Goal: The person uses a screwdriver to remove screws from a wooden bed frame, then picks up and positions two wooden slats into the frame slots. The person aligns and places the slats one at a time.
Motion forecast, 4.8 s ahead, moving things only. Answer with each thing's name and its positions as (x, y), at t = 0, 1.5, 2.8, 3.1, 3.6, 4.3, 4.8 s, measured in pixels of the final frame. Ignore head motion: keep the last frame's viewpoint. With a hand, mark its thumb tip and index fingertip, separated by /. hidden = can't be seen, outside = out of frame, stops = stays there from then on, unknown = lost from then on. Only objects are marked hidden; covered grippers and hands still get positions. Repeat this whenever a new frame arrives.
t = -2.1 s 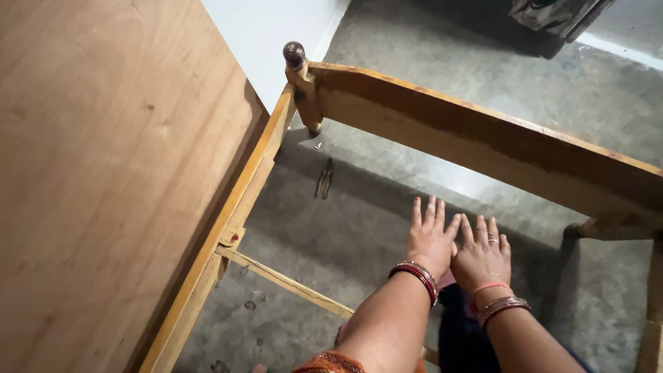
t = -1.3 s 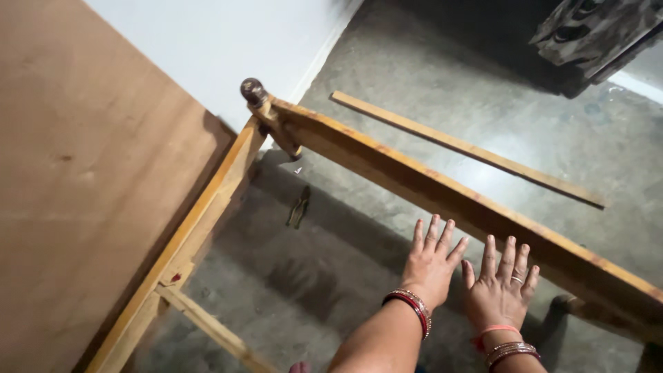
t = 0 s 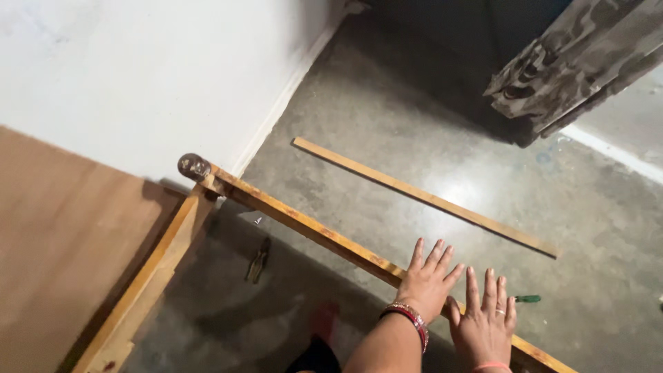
long wooden slat: (423, 196) (423, 196) (370, 275) (369, 276) (374, 256) (418, 223) (427, 217)
left hand: (448, 296)/(460, 262) (410, 312)/(420, 294) (388, 338)/(396, 313) (392, 320)/(367, 319) (381, 293)/(380, 301) (435, 254)/(436, 263) (445, 247)/(444, 256)
right hand: (448, 299)/(472, 269) (418, 315)/(431, 291) (417, 333)/(413, 324) (409, 334)/(408, 330) (421, 334)/(421, 318) (499, 303)/(490, 293) (500, 279)/(488, 276)

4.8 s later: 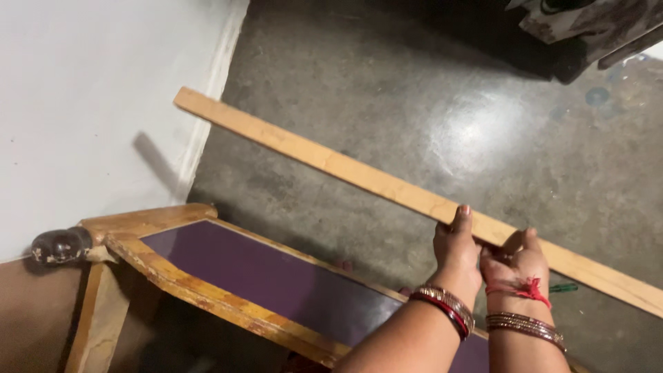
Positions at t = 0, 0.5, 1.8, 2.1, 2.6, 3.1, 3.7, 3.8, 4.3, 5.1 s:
long wooden slat: (440, 209) (442, 200) (438, 217) (445, 206) (444, 222) (487, 240) (539, 297) (541, 308) outside outside
left hand: (464, 206)/(462, 213) (466, 197)/(465, 202) (449, 212)/(450, 211) (469, 208)/(468, 207) (468, 222)/(464, 222) (492, 239)/(487, 228) (548, 304)/(514, 267) (561, 326)/(523, 286) outside/(536, 369) outside
right hand: (535, 233)/(518, 228) (520, 219)/(507, 214) (555, 260)/(547, 255) (574, 267)/(565, 262) (583, 274)/(578, 272) (633, 299)/(623, 286) outside outside outside outside

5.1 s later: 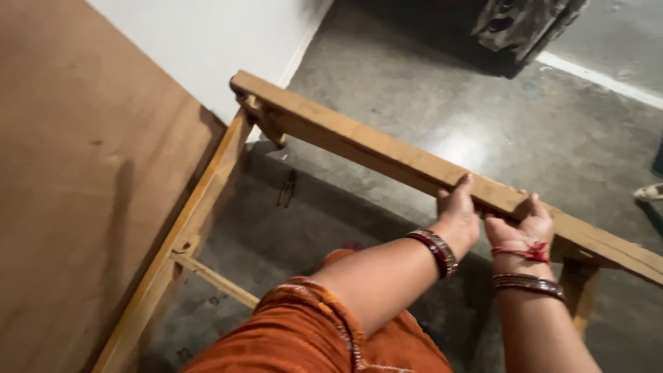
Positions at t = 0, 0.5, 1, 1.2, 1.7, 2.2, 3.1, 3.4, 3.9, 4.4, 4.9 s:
long wooden slat: (466, 183) (452, 178) (439, 178) (438, 176) (431, 172) (437, 175) (440, 176) (445, 169) (450, 169) (461, 154) (434, 230)
left hand: (466, 173)/(453, 176) (462, 174)/(451, 177) (442, 165)/(442, 172) (440, 158)/(434, 166) (431, 152)/(435, 160) (430, 156)/(435, 164) (428, 152)/(436, 160) (432, 146)/(445, 158) (439, 145)/(447, 153) (455, 137)/(458, 148) (432, 217)/(436, 223)
right hand: (538, 195)/(526, 190) (531, 192)/(520, 185) (506, 190)/(502, 188) (507, 185)/(503, 181) (496, 178)/(494, 175) (497, 180)/(493, 179) (497, 189)/(487, 182) (507, 183)/(495, 177) (516, 178)/(507, 180) (549, 178)/(532, 169) (507, 252)/(497, 245)

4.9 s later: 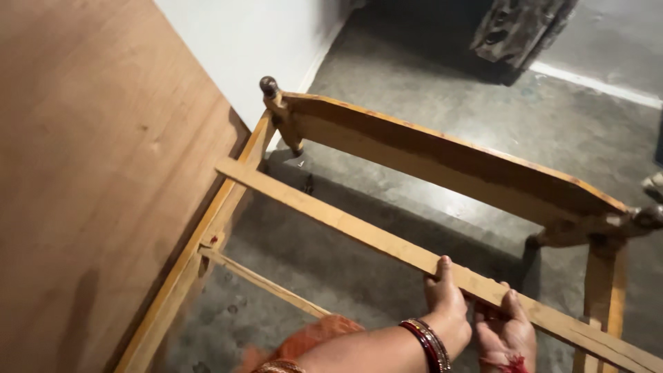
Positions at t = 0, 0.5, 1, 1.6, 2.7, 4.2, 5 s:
long wooden slat: (445, 270) (426, 281) (422, 293) (416, 344) outside outside outside
left hand: (443, 259)/(447, 264) (420, 267)/(424, 276) (419, 274)/(420, 282) (407, 327)/(408, 333) (392, 370)/(394, 370) outside outside
right hand: (516, 291)/(506, 285) (487, 299)/(478, 293) (475, 304)/(467, 298) (473, 350)/(464, 347) outside outside outside

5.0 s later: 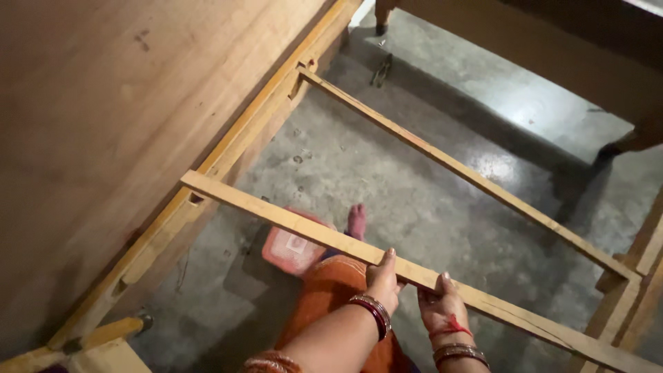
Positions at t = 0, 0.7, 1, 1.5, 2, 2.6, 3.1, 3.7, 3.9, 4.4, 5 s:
long wooden slat: (409, 271) (409, 277) (406, 273) (383, 261) (362, 275) (370, 266) (375, 264) (374, 259) (369, 259) (366, 254) (367, 252)
left hand: (390, 251)/(391, 258) (392, 259)/(397, 263) (386, 255)/(392, 260) (363, 244)/(373, 252) (358, 252)/(369, 253) (367, 252)/(371, 257) (375, 254)/(374, 260) (343, 228)/(338, 231) (342, 229)/(335, 232) stops
right hand: (448, 276)/(441, 275) (455, 277)/(448, 277) (448, 272)/(441, 274) (445, 272)/(435, 271) (419, 256)/(412, 257) (415, 262)/(407, 262) (418, 266)/(410, 267) (435, 269)/(427, 271) (436, 273)/(427, 275) (434, 273)/(424, 274) (439, 278)/(429, 277)

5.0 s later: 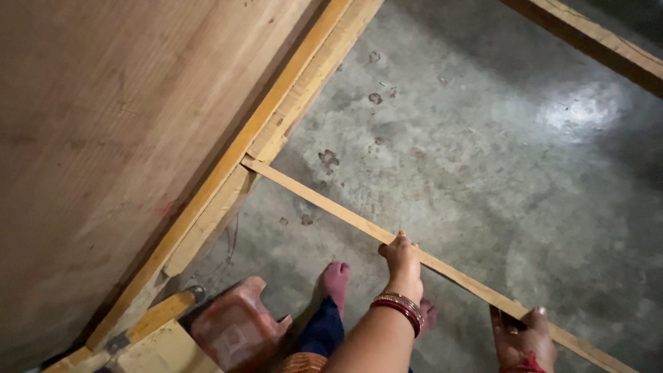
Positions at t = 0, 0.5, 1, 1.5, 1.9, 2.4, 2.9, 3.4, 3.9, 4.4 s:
long wooden slat: (440, 267) (446, 265) (458, 284) (461, 293) (456, 298) (458, 318) (467, 328) (470, 330) (484, 335) (482, 338)
left hand: (403, 235)/(400, 240) (417, 238)/(412, 244) (426, 249)/(426, 256) (418, 251)/(421, 257) (417, 255)/(416, 260) (419, 266)/(415, 272) (454, 297)/(422, 289) outside/(522, 369) (519, 369)/(525, 369) (513, 367)/(518, 370)
right hand: (545, 314)/(527, 307) (533, 303)/(515, 296) (520, 308)/(505, 301) (513, 315)/(493, 309) (511, 324)/(493, 316) (501, 337)/(482, 328) (532, 364)/(517, 354) outside outside outside

